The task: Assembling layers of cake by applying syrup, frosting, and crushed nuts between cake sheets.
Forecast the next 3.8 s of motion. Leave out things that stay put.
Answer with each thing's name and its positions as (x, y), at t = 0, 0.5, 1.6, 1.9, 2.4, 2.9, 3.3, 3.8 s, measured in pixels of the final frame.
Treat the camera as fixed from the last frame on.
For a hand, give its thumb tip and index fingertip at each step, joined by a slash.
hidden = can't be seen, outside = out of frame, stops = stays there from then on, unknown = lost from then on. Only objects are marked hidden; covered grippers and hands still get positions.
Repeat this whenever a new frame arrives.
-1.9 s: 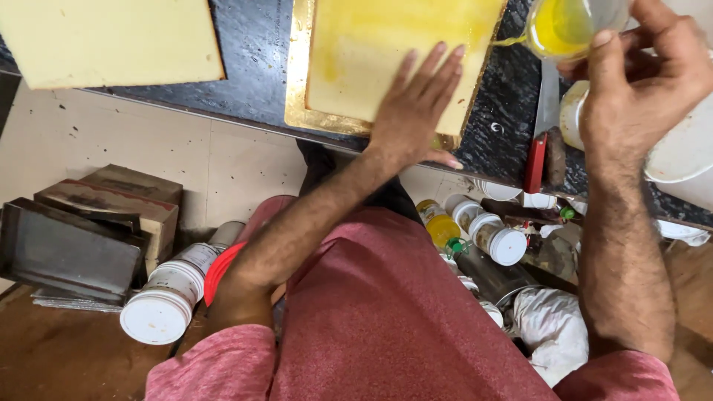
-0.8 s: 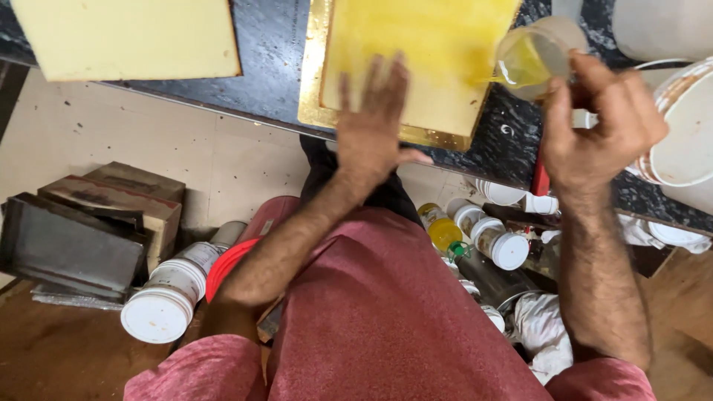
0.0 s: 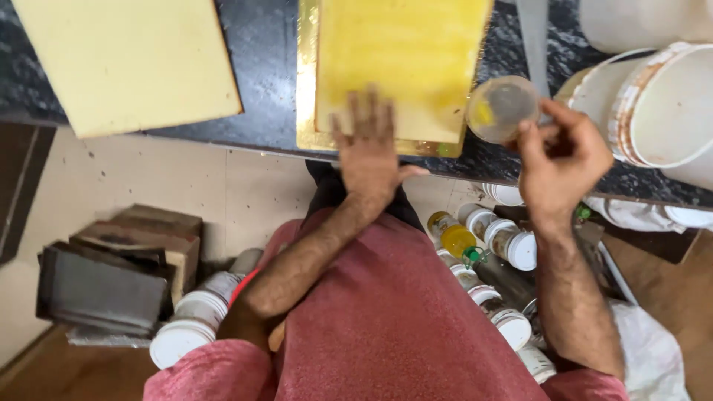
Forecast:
small clear plastic cup: (504, 109) outside (652, 90) (663, 100) (683, 118) (690, 104) (491, 74) (421, 67)
stained white syrup pail with handle: (644, 109) (644, 109) (656, 105) (681, 119) (666, 103) (623, 111) stops
left hand: (427, 173)/(388, 97) (427, 179)/(387, 102) (632, 135)/(602, 79) (627, 165)/(650, 105) (638, 152)/(596, 96) (495, 130)/(457, 104) (406, 120)/(325, 93) (381, 140)/(320, 89)
right hand: (527, 120)/(544, 107) (559, 44)/(567, 41) (672, 89)/(672, 75) (632, 122)/(634, 116) outside/(711, 98) outside (524, 69)/(516, 47) (443, 55)/(432, 34)

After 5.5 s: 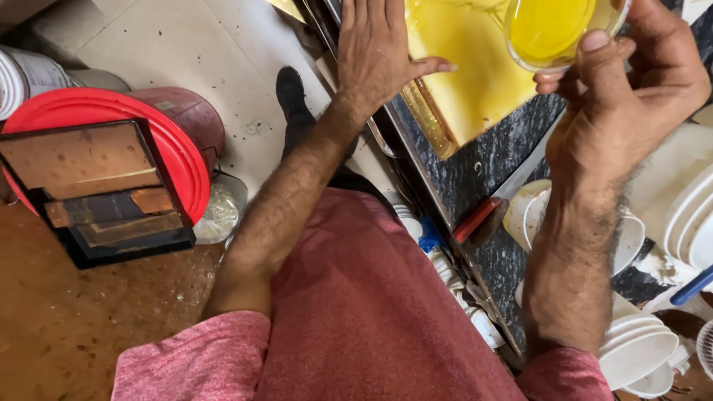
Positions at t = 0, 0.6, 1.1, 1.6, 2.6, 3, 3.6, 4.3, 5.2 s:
small clear plastic cup: (563, 25) (569, 145) (560, 105) (564, 6) (603, 56) outside outside (685, 58) (556, 143)
left hand: (455, 75)/outside (504, 180)/(443, 114) (505, 147)/(426, 88) (465, 59)/outside (426, 61)/outside (471, 15)/outside (434, 91)/outside (448, 117)/(516, 23) (391, 109)/(456, 7)
right hand: (592, 43)/(609, 13) (589, 163)/(612, 146) (580, 118)/(598, 104) (592, 10)/outside (621, 79)/(651, 61) outside (679, 30)/(712, 18) (697, 84)/outside (553, 170)/(571, 171)

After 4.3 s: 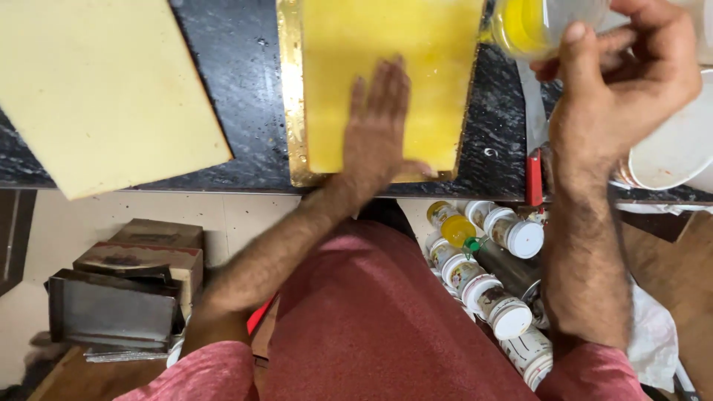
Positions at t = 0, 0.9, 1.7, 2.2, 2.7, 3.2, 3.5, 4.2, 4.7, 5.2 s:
small clear plastic cup: (546, 20) (516, 143) (452, 19) (584, 52) (703, 82) (609, 103) (571, 111) (666, 78) (506, 24) (593, 9)
left hand: (427, 181)/(407, 80) (387, 216)/(359, 132) (362, 132)/(293, 51) (436, 169)/(418, 65) (502, 124)/(482, 13) (451, 153)/(382, 85) (467, 153)/(433, 75) (374, 157)/(317, 104) (379, 148)/(310, 77) (431, 139)/(393, 40)
right hand: (579, 28)/(608, 15) (528, 183)/(539, 180) (443, 84)/(443, 74) (538, 50)/(531, 55) outside (620, 133)/(613, 114) (669, 132)/(671, 108) (689, 174)/(674, 166) (519, 117)/(544, 112) (587, 82)/(599, 84)

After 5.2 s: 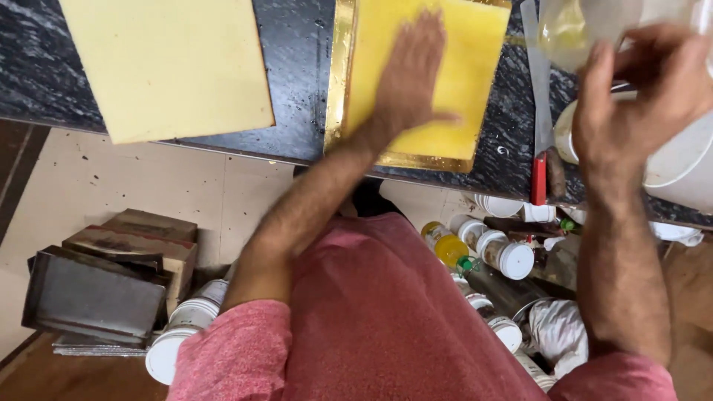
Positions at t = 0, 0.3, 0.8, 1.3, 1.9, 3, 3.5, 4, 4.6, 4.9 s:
small clear plastic cup: (596, 31) (519, 82) (516, 102) (508, 67) (603, 121) (603, 121) (603, 121) (603, 121) hidden hidden
white frosting bucket: (653, 48) (653, 48) (653, 48) (653, 48) (653, 48) outside (696, 115) (684, 109) (685, 64) hidden
blue-handled icing spatula: hidden hidden hidden hidden outside outside (673, 176) (588, 206) (519, 141) (491, 111)
left hand: (458, 119)/(432, 31) (438, 170)/(405, 84) (423, 183)/(404, 103) (405, 190)/(384, 111) (270, 58)/(196, 12) outside (679, 76)/(692, 33) (665, 41)/(636, 28) outside (230, 47)/outside
right hand: (612, 46)/(624, 43) (564, 89)/(580, 87) (531, 124)/(542, 127) (521, 125)/(533, 135) (702, 156)/outside outside (703, 220)/outside (627, 223)/(610, 198) (527, 200)/(537, 171) (475, 149)/(489, 127)

